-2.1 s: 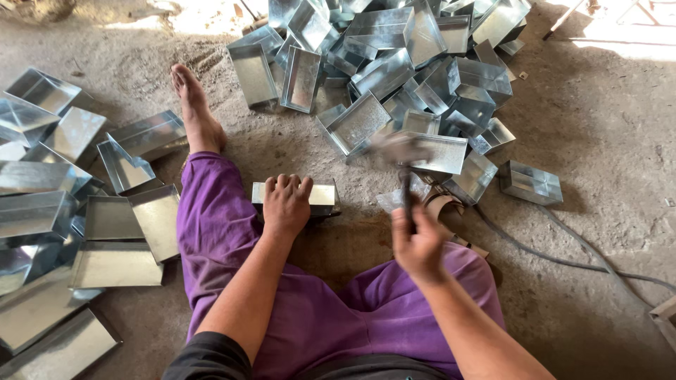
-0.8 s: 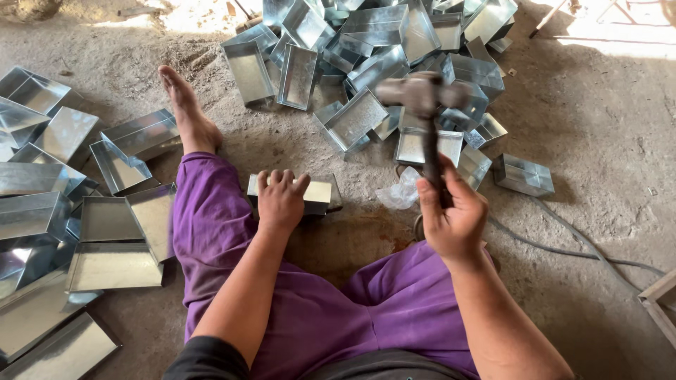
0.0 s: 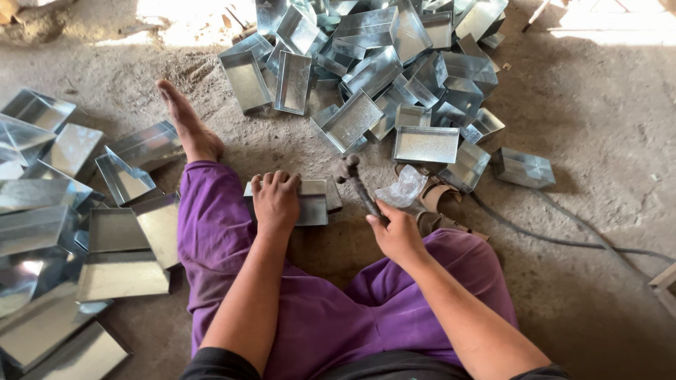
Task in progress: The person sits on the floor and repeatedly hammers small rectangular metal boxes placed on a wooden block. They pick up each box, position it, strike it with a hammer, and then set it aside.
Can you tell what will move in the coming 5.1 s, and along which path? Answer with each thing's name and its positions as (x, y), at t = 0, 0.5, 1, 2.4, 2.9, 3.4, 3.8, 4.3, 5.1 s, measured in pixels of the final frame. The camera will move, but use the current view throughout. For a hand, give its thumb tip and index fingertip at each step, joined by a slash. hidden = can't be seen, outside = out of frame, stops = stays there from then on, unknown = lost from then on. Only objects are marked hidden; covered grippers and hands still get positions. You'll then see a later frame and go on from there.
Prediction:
ball-peen hammer: (361, 188) (377, 195) (414, 156) (382, 179) (360, 205) (385, 212) (373, 216) (358, 204) (363, 222)
small rectangular metal box: (289, 203) (290, 195) (300, 218) (295, 200) (293, 201) (290, 201) (292, 203) (288, 198) (361, 238)
left hand: (291, 184)/(297, 176) (312, 226)/(289, 168) (313, 218)/(280, 182) (307, 228)/(290, 174) (311, 229)/(287, 178) (271, 199)/(268, 159) (304, 227)/(287, 171) (300, 224)/(277, 170) (344, 273)/(376, 212)
right hand: (368, 216)/(375, 198) (380, 226)/(382, 208) (418, 202)/(419, 181) (390, 213)/(391, 199) (371, 229)/(377, 219) (380, 227)/(383, 232) (371, 234)/(374, 238) (365, 232)/(369, 226) (360, 257)/(364, 261)

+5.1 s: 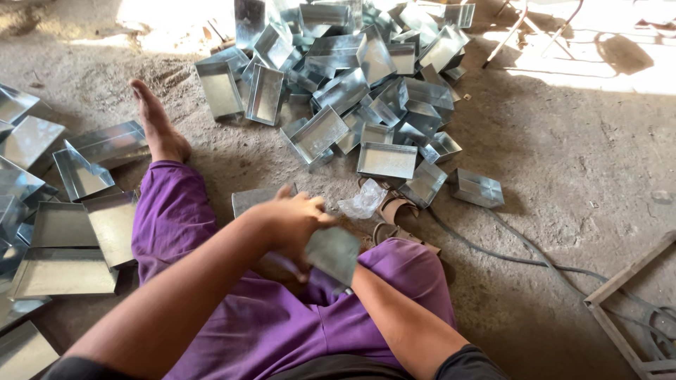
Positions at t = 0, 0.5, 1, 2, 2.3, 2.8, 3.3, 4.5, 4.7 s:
ball-peen hammer: (324, 235) (326, 246) (396, 268) outside outside (459, 376) (433, 376) (371, 299) (363, 293)
small rectangular metal box: (322, 251) (461, 141) stops
small rectangular metal box: (114, 227) (114, 227) (114, 227) (114, 227) (114, 227) (114, 227) (114, 227) (114, 227) (120, 242)
left hand: (298, 277)/(333, 221) (232, 278)/(197, 246) outside outside outside outside (136, 279)/(133, 263) (183, 234)/(167, 224) (143, 241)/(83, 244)
right hand: (322, 270)/(325, 275) (324, 258)/(330, 264) (387, 295)/(370, 275) outside outside outside outside (361, 303)/(358, 298) (350, 294)/(353, 296)

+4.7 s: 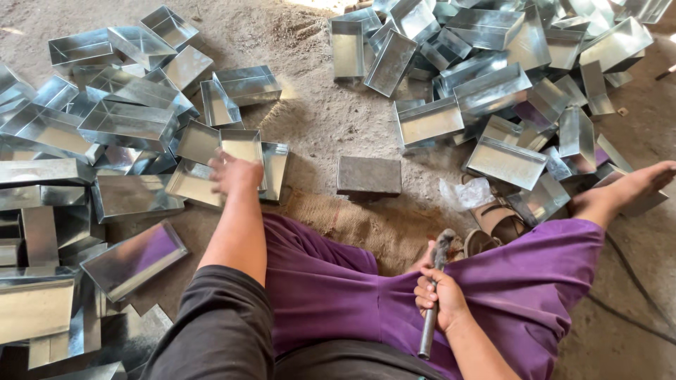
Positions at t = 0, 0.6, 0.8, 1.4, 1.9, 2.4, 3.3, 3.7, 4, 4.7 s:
ball-peen hammer: (436, 272) (410, 260) (410, 258) (438, 195) (421, 171) (531, 140) (426, 177) (410, 180) (416, 186) (387, 199)
small rectangular metal box: (242, 156) (254, 147) (303, 152) (338, 159) (339, 157) (367, 170) (337, 163) (337, 161) (331, 175) (328, 163)
left hand: (258, 161)/(217, 149) (233, 153)/(230, 153) (295, 155)/(295, 147) (344, 159)/(349, 154) (347, 158)/(351, 155) (346, 171)/(345, 157) (343, 161)/(353, 160) (347, 159)/(353, 158) (340, 164)/(340, 160) (336, 196)/(335, 140)
right hand: (422, 269)/(425, 271) (395, 262)/(396, 261) (396, 261)/(397, 258) (429, 239)/(428, 222) (423, 209)/(430, 197) (472, 212)/(473, 197) (422, 212)/(426, 200) (415, 215)/(422, 204) (421, 216)/(430, 210) (400, 223)/(404, 216)

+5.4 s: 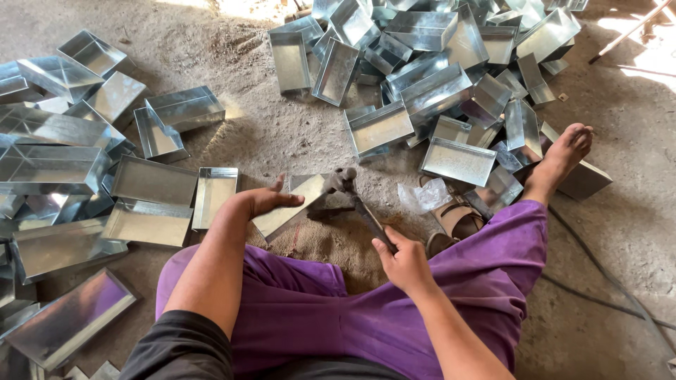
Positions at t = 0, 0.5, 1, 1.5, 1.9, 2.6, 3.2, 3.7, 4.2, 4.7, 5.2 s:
ball-peen hammer: (362, 209) (387, 191) (388, 192) (416, 176) (375, 188) (339, 178) (452, 167) (379, 190) (382, 193) (375, 202) (436, 209)
small rectangular metal box: (289, 208) (299, 187) (301, 208) (294, 189) (293, 187) (339, 187) (301, 182) (303, 182) (298, 189) (303, 189) (287, 210)
left hand: (302, 203)/(276, 175) (323, 197)/(297, 157) (290, 191)/(277, 165) (308, 184)/(312, 179) (308, 184)/(312, 176) (317, 181)/(315, 170) (313, 181)/(323, 176) (314, 179)/(322, 176) (319, 196)/(307, 160) (316, 217)/(305, 163) (293, 197)/(274, 176)
right hand: (376, 241)/(381, 227) (396, 230)/(397, 225) (394, 231)/(395, 231) (420, 233)/(417, 215) (387, 227)/(390, 225) (363, 215)/(368, 204) (434, 235)/(435, 212) (389, 226)/(386, 220) (396, 232)/(396, 227) (388, 232)/(388, 232) (418, 247)/(416, 229)

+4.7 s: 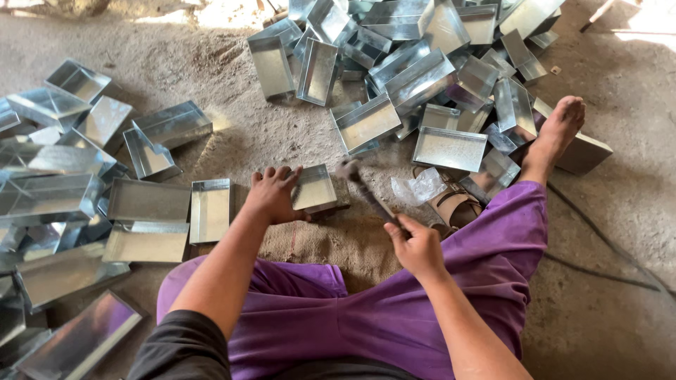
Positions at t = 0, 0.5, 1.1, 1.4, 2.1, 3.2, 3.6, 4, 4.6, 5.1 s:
ball-peen hammer: (370, 195) (428, 197) (355, 200) (371, 191) (366, 192) (335, 146) (362, 152) (375, 142) (366, 169) (388, 174)
small rectangular metal box: (298, 190) (285, 212) (286, 209) (290, 193) (290, 189) (320, 186) (322, 185) (321, 184) (323, 186) (296, 200)
left hand: (313, 216)/(298, 164) (289, 198)/(269, 180) (292, 197)/(273, 177) (303, 221)/(284, 169) (312, 218)/(289, 163) (326, 219)/(300, 162) (327, 221)/(303, 163) (331, 218)/(304, 162) (320, 222)/(300, 164) (314, 199)/(289, 171)
right hand: (386, 224)/(386, 224) (414, 236)/(411, 219) (371, 230)/(374, 226) (385, 222)/(391, 230) (382, 225)/(386, 225) (367, 185)/(368, 171) (377, 198)/(381, 180) (390, 198)/(394, 177) (385, 207)/(395, 193) (388, 222)/(389, 211)

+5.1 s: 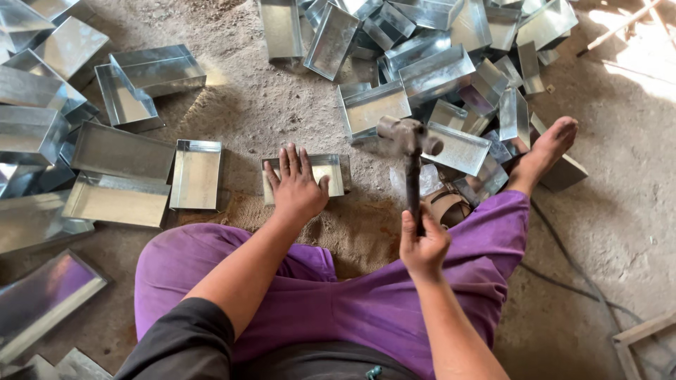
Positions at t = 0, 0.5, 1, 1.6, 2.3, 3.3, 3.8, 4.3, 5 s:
ball-peen hammer: (412, 169) (387, 169) (367, 176) (415, 180) (414, 181) (370, 185) (385, 228) (377, 219) (378, 225)
small rectangular metal box: (303, 177) (300, 176) (300, 176) (312, 177) (299, 166) (304, 165) (313, 172) (433, 129) hidden
left hand: (323, 180)/(301, 146) (311, 184)/(297, 147) (306, 181)/(298, 144) (306, 194)/(312, 147) (328, 193)/(308, 134) (333, 195)/(312, 136) (317, 207)/(319, 146) (413, 148)/(443, 89) (186, 170)/(157, 166)
right hand: (405, 217)/(405, 206) (384, 208)/(389, 199) (372, 209)/(372, 215) (406, 215)/(410, 210) (407, 215)/(413, 208) (383, 220)/(390, 210) (381, 245)/(385, 249) (373, 239)/(377, 241) (376, 235)/(377, 236)

